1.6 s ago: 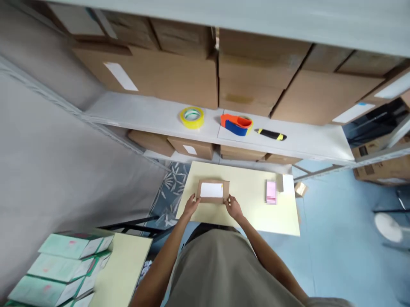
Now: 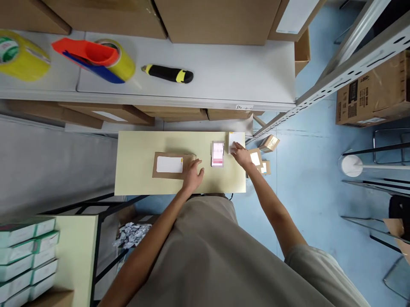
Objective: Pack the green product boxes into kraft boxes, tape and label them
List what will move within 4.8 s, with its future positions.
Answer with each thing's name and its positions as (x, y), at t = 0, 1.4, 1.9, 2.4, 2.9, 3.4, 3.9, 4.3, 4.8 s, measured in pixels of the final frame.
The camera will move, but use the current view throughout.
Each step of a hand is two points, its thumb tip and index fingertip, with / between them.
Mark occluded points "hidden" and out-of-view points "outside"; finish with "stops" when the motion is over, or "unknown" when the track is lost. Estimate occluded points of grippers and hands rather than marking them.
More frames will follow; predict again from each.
white label with yellow corner: (237, 142) (235, 133) (240, 125) (234, 133) (161, 174) (113, 192) (91, 200) (64, 231) (112, 199)
white label with yellow corner: hidden hidden hidden hidden hidden hidden hidden (111, 226) (160, 199)
left hand: (202, 168)/(203, 161) (233, 148)/(232, 140) (234, 149)/(232, 140) (222, 136)/(230, 142) (167, 174)/(174, 170) (117, 177)/(128, 168) (90, 201)/(100, 200) (85, 218)/(92, 220) (126, 183)/(127, 188)
right hand: (233, 153)/(230, 151) (237, 114)/(239, 118) (252, 111)/(250, 117) (228, 145)/(227, 142) (173, 178)/(176, 169) (124, 182)/(140, 179) (109, 193)/(107, 180) (88, 213)/(100, 217) (151, 191)/(167, 194)

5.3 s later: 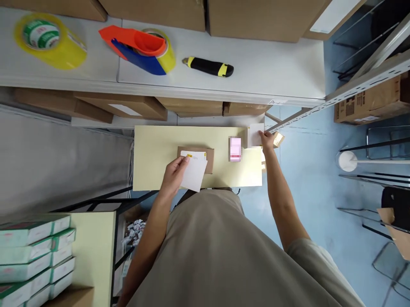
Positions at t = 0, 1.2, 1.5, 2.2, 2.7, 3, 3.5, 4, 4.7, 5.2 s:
white label with yellow corner: (193, 171) (197, 158) (185, 162) (156, 168) (129, 189) (127, 185) (164, 169) (172, 162) (188, 164) (190, 176)
label backing paper: hidden hidden hidden hidden hidden hidden (97, 169) (53, 161) hidden hidden
left hand: (191, 156)/(190, 165) (177, 177)/(184, 174) (166, 183)/(174, 179) (132, 187)/(145, 184) (119, 189)/(131, 188) (126, 192)/(133, 191) (109, 172)/(108, 174) (133, 157)/(139, 159) (180, 168)/(180, 168) (186, 180)/(185, 173)

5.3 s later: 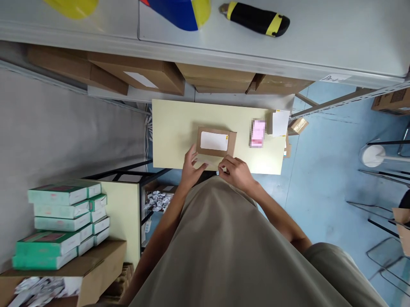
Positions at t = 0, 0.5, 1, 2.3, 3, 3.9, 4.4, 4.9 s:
small kraft box: (216, 142) (216, 142) (216, 142) (216, 142) (216, 142) (213, 142) (221, 146) (297, 155)
white label with yellow corner: (216, 168) (213, 151) (213, 142) (214, 142) (211, 141) (212, 141) (222, 146) (305, 151)
left hand: (207, 162)/(199, 148) (202, 147)/(200, 148) (202, 139)/(202, 140) (202, 139)/(203, 140) (202, 139)/(197, 137) (200, 141)/(197, 141) (210, 157)/(204, 150) (279, 170)/(283, 154)
right hand: (222, 166)/(219, 169) (226, 149)/(228, 154) (227, 141)/(226, 143) (199, 156)/(204, 139) (205, 146)/(214, 133) (227, 151)/(236, 144) (238, 153)/(239, 146) (307, 173)/(305, 173)

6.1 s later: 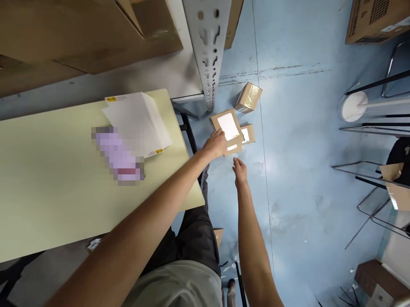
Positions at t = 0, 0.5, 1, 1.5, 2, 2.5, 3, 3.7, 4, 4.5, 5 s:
small kraft box: (227, 128) (193, 138) hidden hidden hidden hidden hidden hidden hidden hidden hidden
white label with yellow corner: (228, 126) (193, 134) hidden hidden hidden hidden hidden hidden hidden hidden hidden
left hand: (227, 144)/(228, 135) (139, 253)/(156, 241) unknown
right hand: (234, 158)/(231, 158) (192, 206)/(199, 195) unknown

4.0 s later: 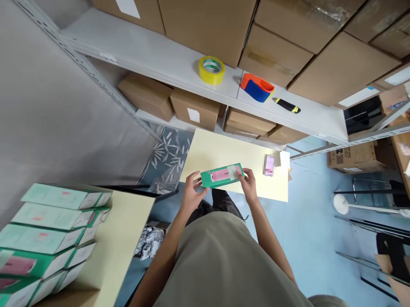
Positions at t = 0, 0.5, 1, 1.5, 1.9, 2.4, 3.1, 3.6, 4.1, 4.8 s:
green product box: (222, 176) (224, 168) (225, 155) (220, 152) (231, 155) (225, 155) (227, 154) (226, 157) stops
left hand: (208, 187)/(200, 173) (216, 154)/(222, 150) (215, 148)/(216, 145) (222, 165)/(213, 157) (227, 171)/(218, 161) (225, 172)/(214, 162) (224, 173)/(216, 165) (220, 171)/(216, 166) (226, 173)/(213, 166) (227, 177)/(216, 165)
right hand: (237, 173)/(239, 172) (226, 182)/(232, 179) (226, 168)/(227, 167) (231, 163)/(231, 161) (229, 160)/(233, 149) (227, 160)/(231, 148) (231, 157)/(229, 149) (227, 160)/(231, 145) (228, 158)/(237, 146) (228, 158)/(234, 148)

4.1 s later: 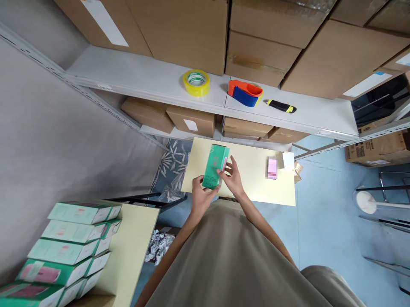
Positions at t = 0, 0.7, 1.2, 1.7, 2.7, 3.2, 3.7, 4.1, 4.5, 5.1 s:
green product box: (216, 167) (219, 169) (221, 170) (222, 170) (215, 173) (214, 180) (218, 177) (220, 182) (209, 187) (205, 157)
left hand: (219, 185)/(207, 177) (221, 188)/(210, 177) (219, 188)/(215, 181) (215, 187)/(211, 181) (201, 184)/(209, 185) unknown
right hand: (220, 169)/(230, 154) (220, 169)/(228, 156) (223, 170)/(226, 158) (225, 169)/(227, 159) (224, 162)/(225, 155) (213, 193)/(213, 188) (216, 184)/(216, 174) (230, 166)/(227, 174) (222, 179)/(222, 182) (200, 150)/(203, 142)

